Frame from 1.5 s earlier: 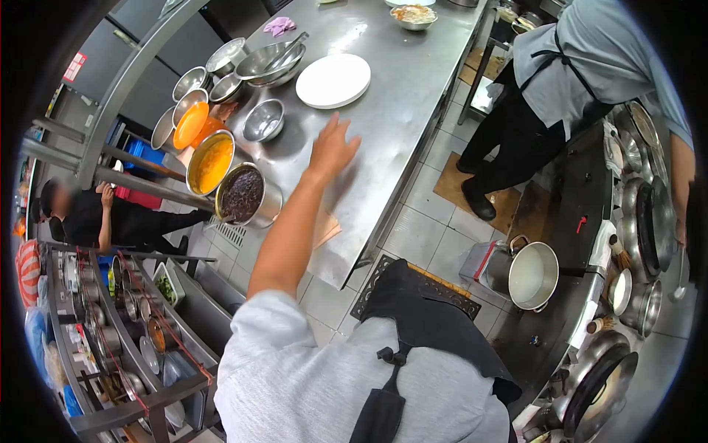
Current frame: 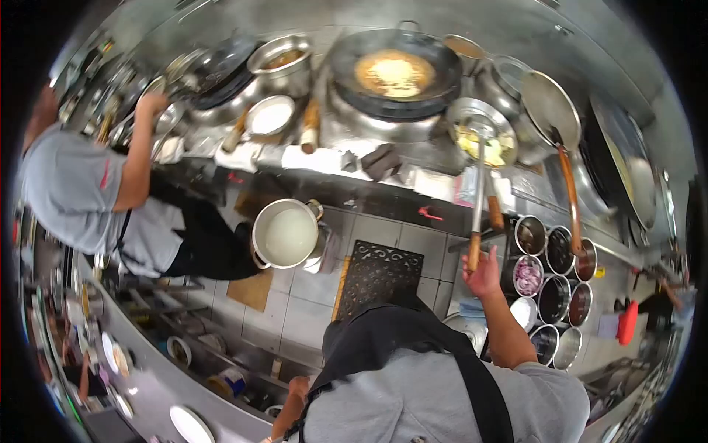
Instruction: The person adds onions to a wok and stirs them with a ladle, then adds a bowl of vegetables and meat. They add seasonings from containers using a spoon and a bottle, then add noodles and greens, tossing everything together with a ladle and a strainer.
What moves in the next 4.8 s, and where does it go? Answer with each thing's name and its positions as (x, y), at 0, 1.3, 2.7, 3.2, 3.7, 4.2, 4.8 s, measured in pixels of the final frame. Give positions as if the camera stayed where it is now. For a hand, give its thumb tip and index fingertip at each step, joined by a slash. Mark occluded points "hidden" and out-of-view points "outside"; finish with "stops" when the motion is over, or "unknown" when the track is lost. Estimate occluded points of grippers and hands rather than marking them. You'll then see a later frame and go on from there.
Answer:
long steel ladle with wooden grip: (479, 188) (409, 90) (420, 89) (472, 94) (562, 149) (569, 91) (514, 96)
perforated steel strainer with wooden handle: (483, 144) (483, 144) (483, 144) (483, 144) (481, 144) (484, 110) (370, 42)
chopped cabbage and carrot mix: (480, 145) (480, 145) (480, 145) (480, 145) (483, 141) (494, 105) (383, 47)
left hand: (312, 379)/(313, 374) (390, 126)/(389, 113) (326, 237)/(322, 238) (417, 207)/(418, 210) (499, 185)/(499, 198) (460, 138)/(465, 139) (370, 80)/(364, 69)
right hand: (492, 245)/(471, 249) (424, 131)/(430, 120) (448, 130)/(449, 113) (477, 159)/(488, 139) (540, 222)/(556, 205) (555, 185)/(566, 169) (516, 181)/(523, 160)

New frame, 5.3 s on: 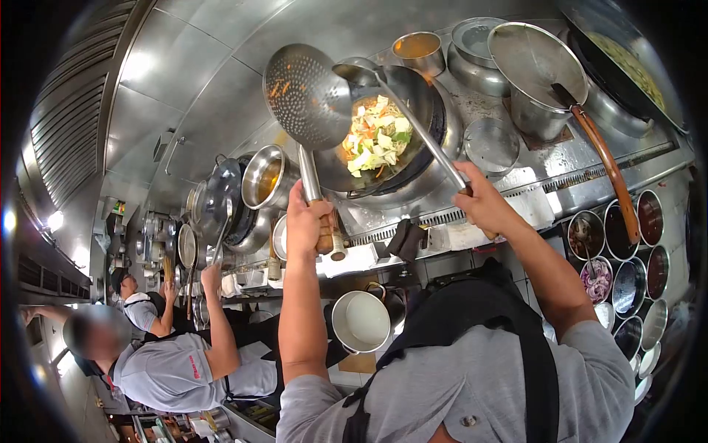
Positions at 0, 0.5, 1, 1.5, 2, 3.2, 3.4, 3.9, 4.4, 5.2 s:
long steel ladle with wooden grip: (415, 124) (387, 136) (402, 136) (400, 140) (430, 135) (496, 65) (498, 74) (487, 65) (486, 73) (533, 166)
perforated steel strainer with wooden handle: (309, 116) (283, 123) (280, 117) (274, 120) (276, 121) (487, 172) (485, 170) (480, 172) (481, 162) (477, 143)
left hand: (327, 205)/(311, 179) (308, 201)/(297, 180) (314, 201)/(296, 179) (310, 198)/(294, 177) (310, 206)/(291, 182) (470, 247)/(472, 226) (469, 244)/(472, 224) (467, 248)/(470, 229) (472, 226)/(472, 217) (474, 223)/(464, 199)
right hand: (459, 202)/(458, 168) (472, 196)/(450, 166) (475, 202)/(463, 171) (478, 202)/(462, 173) (505, 200)/(490, 172) (501, 83)/(506, 91) (504, 99)/(504, 100) (475, 81)/(481, 81) (495, 84)/(494, 88) (545, 280)/(556, 247)

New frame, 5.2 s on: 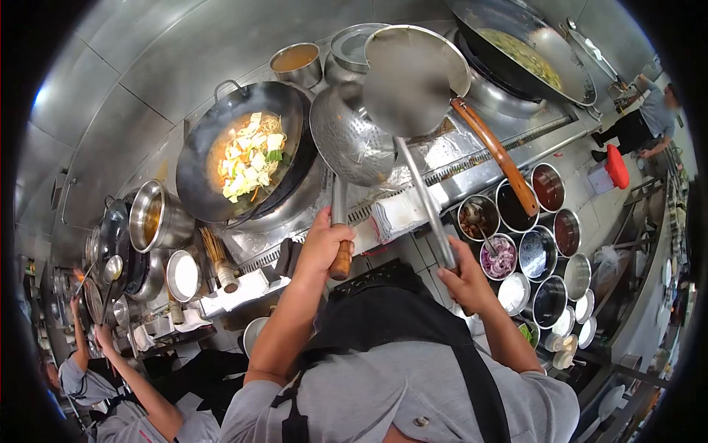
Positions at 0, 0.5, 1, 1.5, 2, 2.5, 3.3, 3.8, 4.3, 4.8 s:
long steel ladle with wooden grip: (409, 164) (396, 176) (404, 192) (405, 195) (405, 195) (405, 195) (405, 195) (386, 116) (364, 70) (347, 61)
perforated steel strainer with wooden handle: (350, 150) (352, 154) (374, 167) (369, 163) stops
left hand: (352, 232)/(339, 209) (361, 239)/(347, 214) (412, 234)/(404, 226) (398, 234)/(397, 206) (383, 258)/(368, 230) (394, 257)/(374, 223) (371, 271)/(368, 260) (335, 320)/(342, 321) (338, 349)/(339, 345) (337, 360)/(334, 354)
right hand: (440, 272)/(446, 238) (434, 279)/(441, 245) (442, 267)/(445, 237) (433, 211)/(419, 191) (433, 209)/(418, 190) (425, 209)/(413, 188) (446, 238)/(440, 208) (421, 202)/(417, 183) (342, 93)/(344, 93) (347, 71)/(350, 76)

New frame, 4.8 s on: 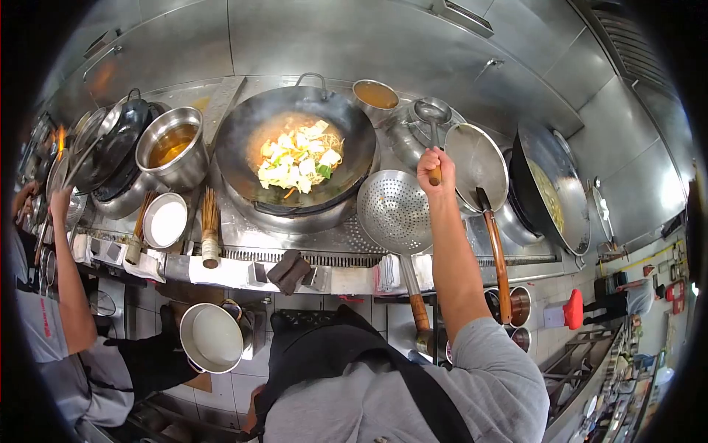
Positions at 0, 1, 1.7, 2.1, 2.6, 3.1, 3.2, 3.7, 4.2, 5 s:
long steel ladle with wooden grip: (434, 135) (426, 279) (463, 325) (467, 324) (442, 327) (442, 306) (431, 281) (415, 277) stops
handful of green vegetable stalks: hidden hidden hidden hidden hidden hidden hidden (470, 429) (450, 418) (514, 426)
left hand: (273, 379)/(271, 373) (270, 368)/(271, 366) (291, 396)/(288, 394) (289, 378)/(288, 384) (278, 386)/(277, 384) (277, 385)/(278, 384) (276, 387)/(276, 385) (141, 299)/(138, 290) (197, 323)/(201, 319) (285, 378)/(284, 376)
right hand: (435, 147)/(436, 153) (434, 343)/(423, 328) (469, 394)/(465, 380) (464, 401)/(461, 385) (444, 410)/(439, 392) (451, 386)/(440, 368) (433, 357)/(443, 338) (432, 388)/(438, 378) (450, 423)/(457, 418) (515, 425)/(517, 422)

